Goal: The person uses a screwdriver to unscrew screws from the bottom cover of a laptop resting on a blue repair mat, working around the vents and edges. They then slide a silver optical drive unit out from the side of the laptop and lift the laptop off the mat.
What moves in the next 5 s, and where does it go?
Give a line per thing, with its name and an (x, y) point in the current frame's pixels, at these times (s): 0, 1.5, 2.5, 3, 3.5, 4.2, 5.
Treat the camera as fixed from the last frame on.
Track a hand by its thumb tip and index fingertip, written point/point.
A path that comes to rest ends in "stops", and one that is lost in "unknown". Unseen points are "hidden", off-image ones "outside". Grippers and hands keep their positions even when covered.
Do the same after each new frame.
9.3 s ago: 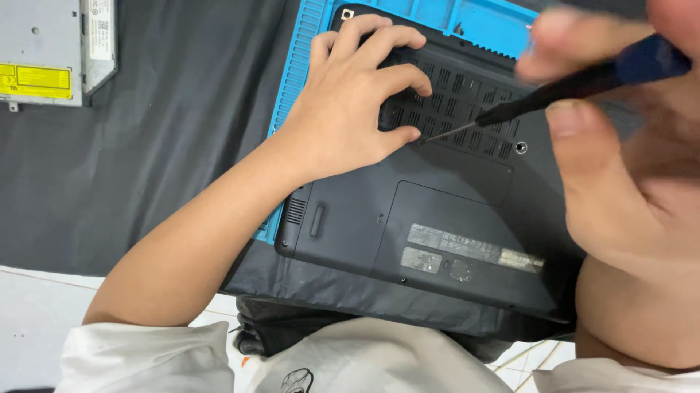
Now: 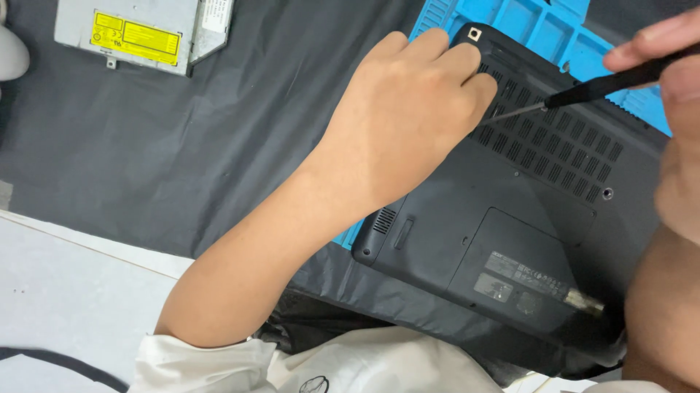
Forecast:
black and blue screwdriver: (607, 85) (559, 96) (552, 101) (604, 56) outside outside outside
silver optical drive: (148, 20) (148, 20) (148, 20) (148, 20) (148, 20) (79, 35) (696, 214)
left hand: (460, 103)/(458, 106) (512, 129)/(520, 90) (518, 136)/(520, 90) (202, 96)/outside (175, 178)/(32, 115) (101, 191)/outside (158, 200)/(124, 155)
right hand: (698, 69)/(654, 98) (531, 108)/outside (547, 117)/(585, 56) (656, 47)/(616, 55) outside outside outside

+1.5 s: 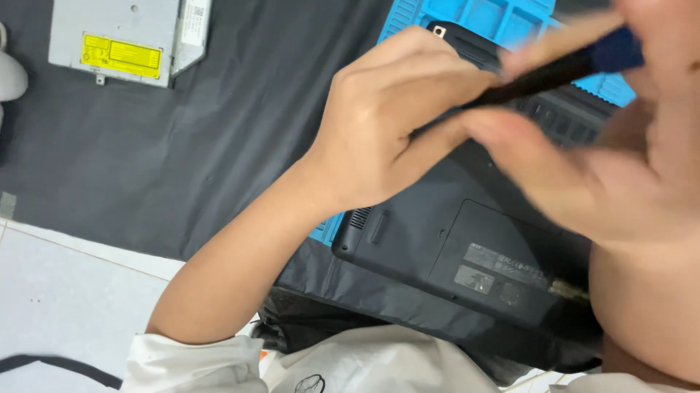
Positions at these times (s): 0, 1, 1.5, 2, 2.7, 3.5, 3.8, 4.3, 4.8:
black and blue screwdriver: (525, 84) (515, 91) (575, 41) outside outside outside outside outside outside
silver optical drive: (129, 27) (129, 27) (129, 27) (129, 27) (65, 49) (694, 198) (695, 295) (683, 337) (655, 336)
black laptop: (498, 202) (498, 202) (498, 202) (498, 202) (498, 202) (498, 202) (498, 202) (498, 202) (547, 235)
left hand: (482, 121)/(485, 81) (489, 127)/(484, 81) (172, 105)/outside (156, 186)/(12, 132) (85, 202)/outside (138, 209)/(100, 167) (486, 370)/(549, 304) outside outside
right hand: (500, 98)/outside (511, 106)/(535, 43) (625, 28)/(588, 39) outside outside outside outside outside outside

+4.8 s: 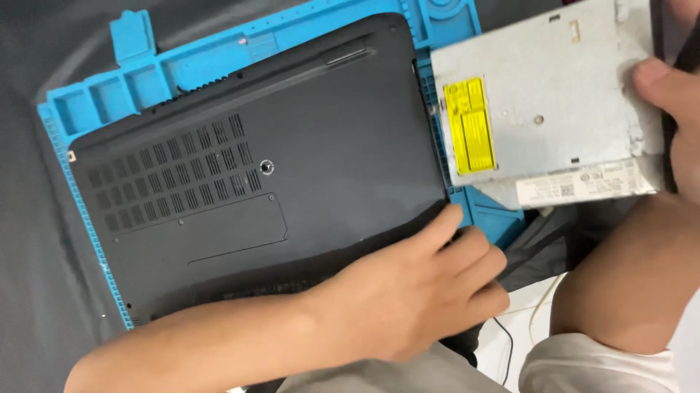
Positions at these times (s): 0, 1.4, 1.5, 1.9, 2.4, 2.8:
black and blue screwdriver: (687, 60) hidden hidden (614, 38) (470, 76) (471, 125)
silver optical drive: (552, 109) (525, 92) (524, 98) (500, 105) (453, 122) hidden
left hand: (451, 310)/(471, 284) (441, 275)/(431, 265) (446, 270)/(441, 259) (441, 275)/(419, 279) (459, 276)/(434, 271) (455, 293)/(466, 254)
right hand: (639, 80)/(649, 12) (608, 50)/(581, 52) (603, 55)/(574, 56) (564, 59)/(552, 46) (458, 101)/(443, 43) (440, 155)/(420, 57)

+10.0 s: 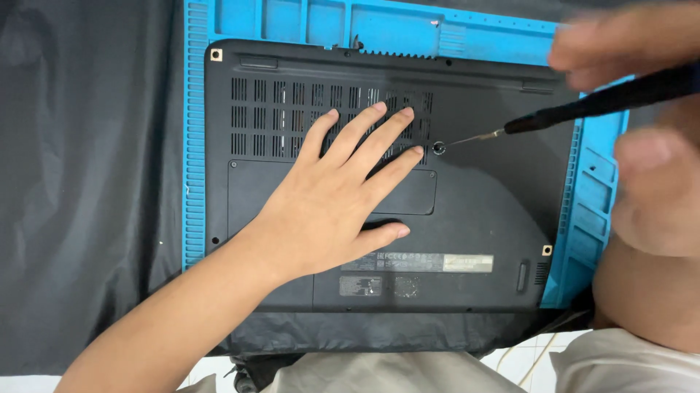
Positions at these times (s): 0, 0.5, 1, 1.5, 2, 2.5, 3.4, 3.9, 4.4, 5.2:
black and blue screwdriver: (569, 111) (563, 124) (568, 133) (558, 107) (557, 104) (549, 99) (560, 108) hidden hidden (605, 137)
black laptop: (388, 178) (388, 178) (388, 178) (388, 178) (388, 178) (388, 178) (388, 178) (388, 178) (388, 178) (418, 162)
left hand: (403, 233)/(414, 152) (402, 232)/(417, 154) (402, 233)/(417, 153) (404, 233)/(419, 153) (403, 232)/(417, 152) (405, 232)/(417, 154) (405, 231)/(417, 152) (403, 222)/(410, 144) (279, 244)/(236, 178) (219, 223)/(204, 175)
right hand: (583, 117)/(587, 93) (592, 134)/(637, 70) (557, 154)/(588, 100) (577, 134)/(647, 72) (560, 135)/(601, 75) (577, 93)/(559, 93) (571, 114)/(585, 84) unknown

